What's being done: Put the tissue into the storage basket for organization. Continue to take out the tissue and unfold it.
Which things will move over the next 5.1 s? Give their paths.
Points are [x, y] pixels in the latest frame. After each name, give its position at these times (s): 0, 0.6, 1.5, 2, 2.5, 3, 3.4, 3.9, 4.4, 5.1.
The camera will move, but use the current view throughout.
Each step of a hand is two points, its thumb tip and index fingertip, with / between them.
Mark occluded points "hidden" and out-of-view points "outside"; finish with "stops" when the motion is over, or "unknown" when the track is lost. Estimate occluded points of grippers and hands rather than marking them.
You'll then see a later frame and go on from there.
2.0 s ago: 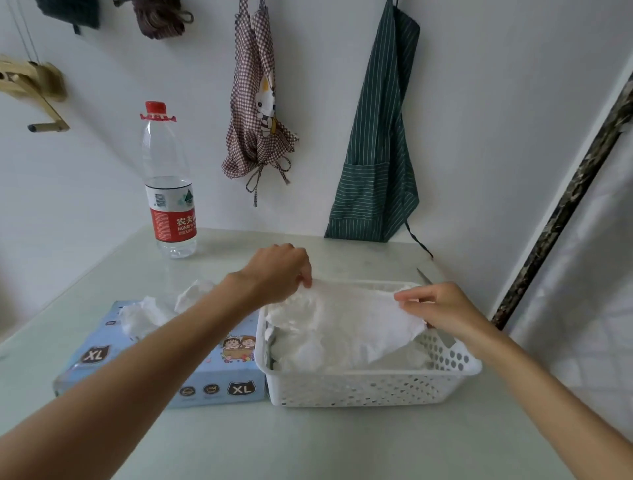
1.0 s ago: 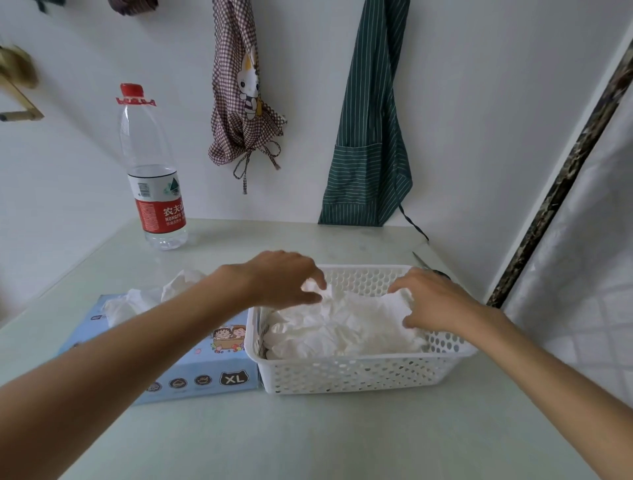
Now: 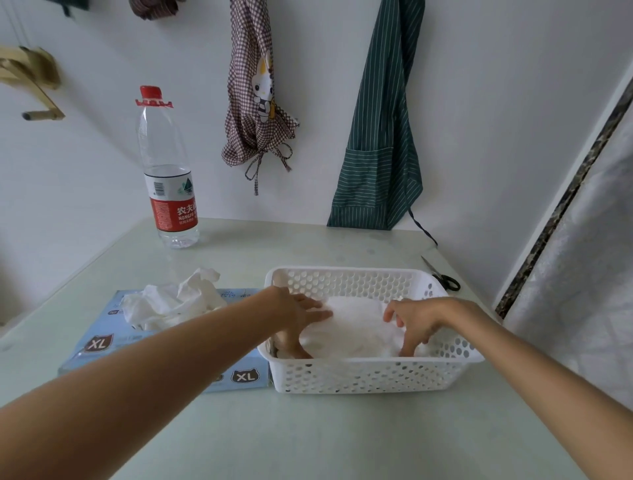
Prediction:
white disposable glove: [351, 329] [328, 329] [328, 329] [328, 329] [328, 329] [328, 329] [328, 329] [328, 329] [328, 329] hidden
white disposable glove: [176, 299] [176, 299] [163, 264] [194, 241] [210, 229] [375, 279] [384, 268] [404, 256] [393, 250] [347, 302]
left hand: [312, 361]/[332, 307] [150, 284]/[126, 294] [135, 260]/[141, 231] [143, 166]/[150, 167] [205, 150]/[207, 164] [359, 178]/[362, 159] [389, 193]/[385, 149] [380, 251]/[360, 193] [334, 236]/[338, 231] [322, 250]/[328, 248]
right hand: [399, 364]/[382, 319] [185, 258]/[233, 291] [186, 257]/[188, 245] [237, 251]/[249, 246] [303, 208]/[298, 203] [368, 228]/[361, 202] [368, 229]/[366, 208] [382, 206]/[377, 184] [416, 204]/[407, 200] [407, 280]/[401, 277]

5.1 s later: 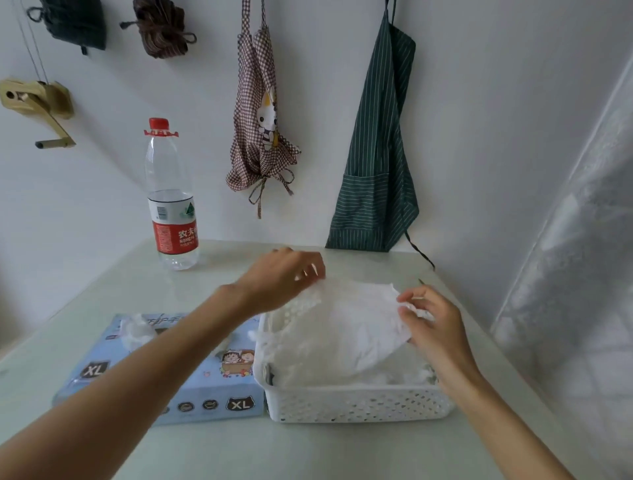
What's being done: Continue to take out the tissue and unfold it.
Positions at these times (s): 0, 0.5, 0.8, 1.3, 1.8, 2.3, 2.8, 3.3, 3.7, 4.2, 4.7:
white disposable glove: [341, 329] [351, 343] [355, 347] [354, 348] [355, 356] [333, 353] stops
white disposable glove: [139, 332] [139, 332] [139, 332] [139, 332] [139, 332] [139, 332] [139, 332] [112, 337] [128, 305] [127, 307] [167, 292]
left hand: [318, 275]/[324, 273] [357, 304]/[339, 299] [321, 362]/[314, 355] [325, 311]/[338, 297] [329, 383]/[330, 336] [305, 362]/[308, 325] [207, 314]/[225, 293] [139, 306]/[135, 309] [135, 268]/[133, 278] [176, 278]/[182, 284] [187, 275]/[199, 279]
right hand: [401, 306]/[395, 303] [419, 342]/[392, 319] [424, 352]/[387, 325] [423, 329]/[391, 307] [397, 385]/[367, 332] [373, 373]/[354, 330] [326, 342]/[315, 321] [183, 336]/[192, 335] [224, 292]/[216, 293] [168, 323]/[197, 267] [214, 296]/[224, 268]

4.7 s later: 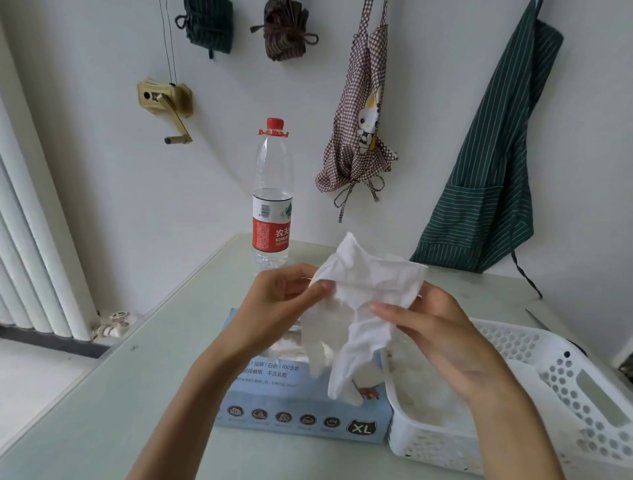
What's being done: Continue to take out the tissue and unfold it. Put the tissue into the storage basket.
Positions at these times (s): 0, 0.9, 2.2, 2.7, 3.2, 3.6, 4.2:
white disposable glove: [354, 307] [434, 330] [498, 379] [486, 387] [497, 395] stops
white disposable glove: hidden hidden [280, 344] [280, 344] [280, 344] [280, 344] [306, 348]
left hand: [328, 283]/[336, 288] [360, 304]/[364, 321] [443, 319]/[453, 323] [440, 403]/[436, 346] [424, 408]/[426, 345] [417, 382]/[416, 336] [284, 375]/[271, 314]
right hand: [366, 310]/[363, 279] [453, 312]/[429, 310] [549, 357]/[540, 338] [498, 405]/[493, 364] [506, 403]/[500, 391] [484, 398]/[482, 399] [330, 346]/[327, 347]

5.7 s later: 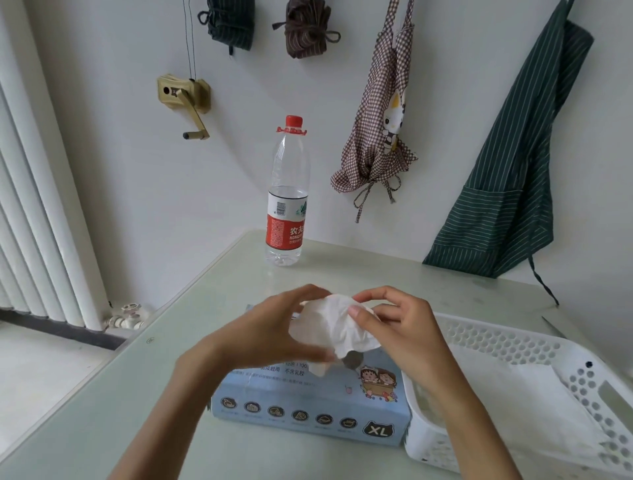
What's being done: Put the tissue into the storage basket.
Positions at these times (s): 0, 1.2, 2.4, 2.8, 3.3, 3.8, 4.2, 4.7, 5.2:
white disposable glove: [331, 327] [336, 325] [522, 310] [583, 303] [514, 379] [511, 398] [515, 402] [526, 404] [512, 403]
left hand: [337, 351]/[340, 300] [305, 309]/[316, 279] [477, 272]/[468, 281] [460, 274]/[469, 264] [449, 308]/[452, 308] [493, 353]/[506, 340] [486, 426]/[465, 355] [478, 425]/[457, 346] [444, 410]/[431, 353]
right hand: [349, 306]/[350, 301] [379, 299]/[356, 291] [607, 205]/[593, 216] outside [582, 345]/[577, 349] [558, 367]/[561, 345] [547, 438]/[525, 370] [561, 435]/[532, 374] [518, 447]/[503, 444]

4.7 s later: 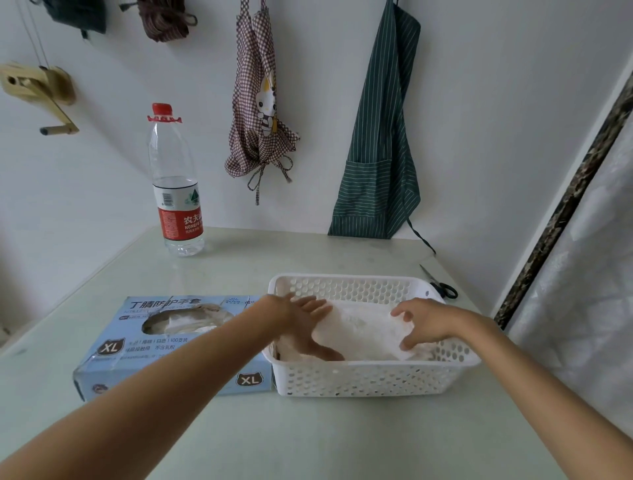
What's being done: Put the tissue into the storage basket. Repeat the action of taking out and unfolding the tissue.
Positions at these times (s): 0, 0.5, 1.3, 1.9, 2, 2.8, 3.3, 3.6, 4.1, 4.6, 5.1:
white disposable glove: [361, 332] [327, 332] stops
white disposable glove: [193, 321] [193, 321] [168, 326] [154, 307] [164, 305] [166, 300] [175, 299] [199, 295] [183, 306] [193, 281] [188, 272]
left hand: [335, 357]/[329, 299] [308, 351]/[306, 308] [158, 342]/[149, 296] [192, 313]/[198, 280] [190, 289]/[191, 295] [161, 274]/[172, 280] [152, 259]/[153, 252] [198, 316]/[159, 252] [195, 290]/[199, 255] [184, 261]/[178, 248] [178, 251]/[177, 235]
right hand: [401, 350]/[390, 310] [362, 365]/[354, 366] [211, 324]/[207, 328] [176, 280]/[173, 279] [180, 278]/[176, 267] [188, 298]/[202, 283] [213, 281]/[211, 291] [229, 265]/[224, 270] [190, 291]/[202, 278] [232, 238]/[226, 243] [217, 222]/[221, 230]

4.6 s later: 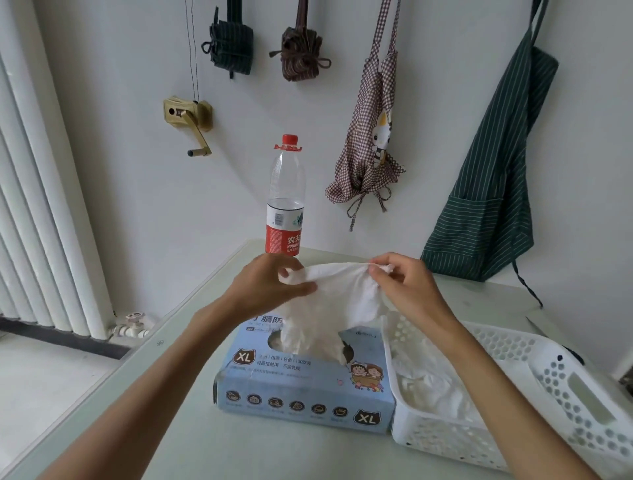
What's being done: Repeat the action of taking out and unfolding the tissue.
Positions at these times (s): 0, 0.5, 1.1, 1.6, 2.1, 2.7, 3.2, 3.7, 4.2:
white disposable glove: [326, 305] [330, 296] [420, 251] [529, 286] [523, 332] [492, 382] [484, 388] stops
left hand: [316, 283]/[306, 269] [316, 274]/[310, 257] [367, 208]/[374, 216] [436, 271]/[442, 269] [419, 262]/[423, 262] [460, 322]/[467, 321] [458, 418]/[440, 345] [462, 406]/[435, 330] [385, 326]/[386, 301]
right hand: [365, 267]/[358, 271] [364, 252]/[365, 260] [471, 203]/[460, 232] [573, 241]/[555, 239] [565, 286]/[542, 298] [527, 344]/[525, 333] [489, 419]/[486, 358] [510, 418]/[490, 362] [460, 358]/[452, 331]

